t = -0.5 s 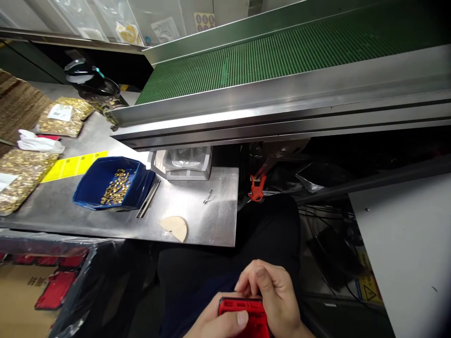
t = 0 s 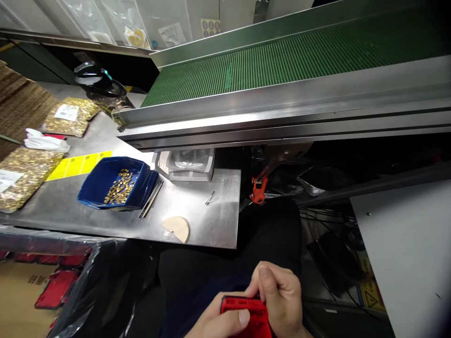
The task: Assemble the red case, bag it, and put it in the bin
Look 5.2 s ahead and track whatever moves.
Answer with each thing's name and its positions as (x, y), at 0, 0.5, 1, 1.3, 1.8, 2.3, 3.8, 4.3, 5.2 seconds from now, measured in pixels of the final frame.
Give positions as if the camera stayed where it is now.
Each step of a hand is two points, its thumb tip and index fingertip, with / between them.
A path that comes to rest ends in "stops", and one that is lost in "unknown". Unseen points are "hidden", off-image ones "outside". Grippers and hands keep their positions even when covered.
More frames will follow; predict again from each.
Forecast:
red and black plastic case: hidden (236, 311) (214, 318) (216, 318) (226, 311) (227, 313) (233, 325) (227, 313) (224, 302)
metal nail clipper: (211, 199) (211, 199) (209, 204) (218, 220) (219, 283) (221, 286) (219, 286) (229, 288) (222, 290)
right hand: (260, 268)/(256, 302) (278, 248)/(272, 274) (213, 205)/(209, 201) (220, 223)/(220, 221) (228, 295)/(219, 285) (230, 293)/(222, 289) (231, 291)/(224, 286) (237, 294)/(232, 286) (230, 298)/(223, 295)

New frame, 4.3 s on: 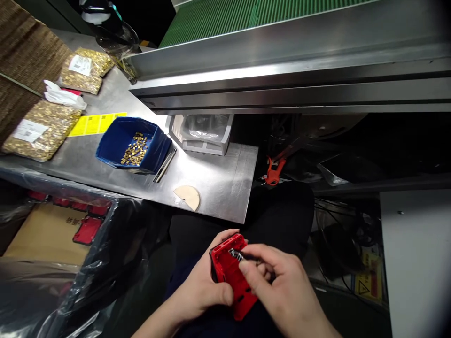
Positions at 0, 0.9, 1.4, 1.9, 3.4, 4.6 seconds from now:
red and black plastic case: (234, 277) (231, 267) (231, 264) (231, 268) (222, 252) (233, 259)
metal nail clipper: (237, 255) (230, 256) (227, 262) (238, 251) (225, 190) (225, 190)
left hand: (229, 298)/(238, 234) (245, 303)/(235, 231) (246, 301)/(233, 232) (231, 290)/(232, 229) (211, 221)/(222, 215) (219, 224)/(241, 232)
right hand: (244, 262)/(239, 254) (236, 264)/(229, 260) (230, 268)/(224, 264) (244, 258)/(238, 251) (232, 272)/(229, 282) (234, 260)/(233, 274)

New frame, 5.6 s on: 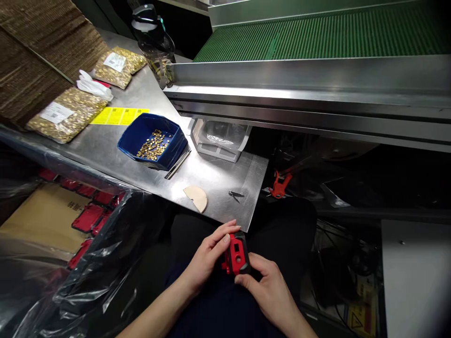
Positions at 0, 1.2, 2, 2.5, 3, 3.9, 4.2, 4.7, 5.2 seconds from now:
red and black plastic case: (236, 254) (229, 248) (234, 242) (232, 276) (232, 281) (231, 270) (233, 271) (230, 263) (225, 263)
left hand: (231, 234)/(241, 228) (225, 220)/(231, 219) (242, 261)/(237, 217) (247, 314)/(244, 247) (249, 293)/(244, 250) (241, 281)/(239, 240) (246, 278)/(239, 241) (233, 253)/(233, 235) (227, 232)/(234, 230)
right hand: (233, 274)/(234, 276) (229, 264)/(227, 259) (238, 256)/(230, 264) (250, 287)/(240, 269) (248, 275)/(238, 252) (237, 251)/(231, 247) (241, 241)/(234, 250) (242, 253)/(238, 280) (230, 252)/(230, 280)

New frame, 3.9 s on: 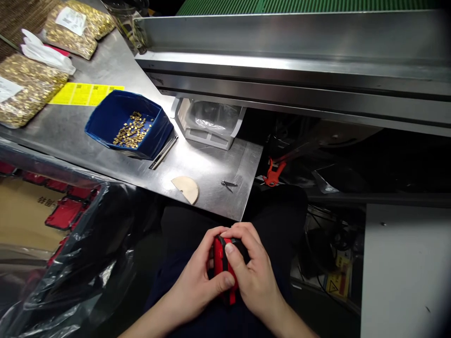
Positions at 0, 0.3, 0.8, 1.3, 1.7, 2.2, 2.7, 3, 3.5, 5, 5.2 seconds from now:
red and black plastic case: (223, 267) (226, 267) (222, 258) (217, 258) (213, 251) (215, 247) (225, 242) (193, 238) (176, 277) (186, 276) (187, 275)
beige half-round scraper: (186, 188) (186, 188) (186, 188) (186, 188) (186, 188) (186, 188) (186, 188) (186, 188) (178, 186) (204, 274) (201, 274)
left hand: (234, 278)/(231, 233) (239, 274)/(231, 235) (226, 248)/(225, 228) (219, 226)/(226, 223) (216, 222)/(221, 221) (204, 223)/(210, 213) (185, 233)/(205, 210) (145, 230)/(182, 199) (156, 244)/(189, 237) (184, 232)/(202, 242) (184, 233)/(203, 243)
right hand: (230, 246)/(223, 242) (233, 236)/(226, 245) (235, 248)/(231, 273) (222, 247)/(223, 273) (215, 256)/(217, 278) (228, 244)/(231, 262) (250, 226)/(250, 242) (216, 233)/(216, 252) (178, 195)/(185, 183) (205, 280)/(211, 284) (209, 282)/(212, 283)

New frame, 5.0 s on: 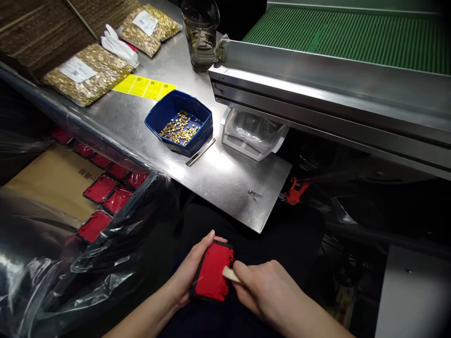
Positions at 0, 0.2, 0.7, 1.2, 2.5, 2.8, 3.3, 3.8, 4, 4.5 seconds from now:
red and black plastic case: (213, 271) (214, 271) (219, 271) (219, 270) (213, 270) (213, 268) (217, 271) (215, 269) (206, 258) (193, 244)
beige half-round scraper: (230, 274) (226, 273) (227, 270) (223, 270) (219, 268) (227, 266) (218, 282) (222, 243) (235, 211) (222, 183)
left hand: (215, 229)/(227, 242) (216, 230)/(228, 243) (221, 232)/(230, 243) (221, 231)/(230, 242) (217, 233)/(227, 242) (219, 232)/(227, 242) (228, 232)/(234, 247) (223, 229)/(228, 248) (209, 223)/(220, 235) (188, 221)/(200, 217)
right hand: (231, 280)/(236, 285) (233, 283)/(236, 285) (236, 283)/(237, 283) (234, 281)/(235, 282) (226, 278)/(232, 276) (232, 275)/(238, 271) (227, 292)/(235, 287) (229, 256)/(235, 255) (234, 206)/(236, 208) (300, 195)/(290, 183)

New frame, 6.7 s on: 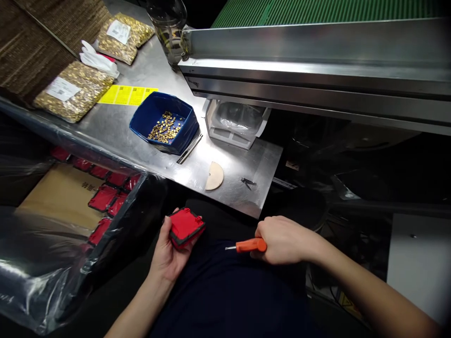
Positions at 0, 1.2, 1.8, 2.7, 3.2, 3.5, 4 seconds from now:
red and black plastic case: (186, 226) (193, 236) (192, 233) (242, 199) stops
orange air blow gun: (252, 246) (291, 192) (290, 173) (292, 168) stops
small clear plastic bag: hidden hidden hidden hidden hidden (239, 126) (244, 156)
left hand: (171, 214)/(178, 209) (189, 217)/(195, 209) (193, 217)/(200, 215) (240, 160)/(237, 156) unknown
right hand: (261, 253)/(271, 254) (297, 187)/(287, 179) (284, 177)/(287, 171) (287, 204)/(284, 200) (289, 206)/(283, 205) (288, 199)/(280, 198) (254, 161)/(261, 171)

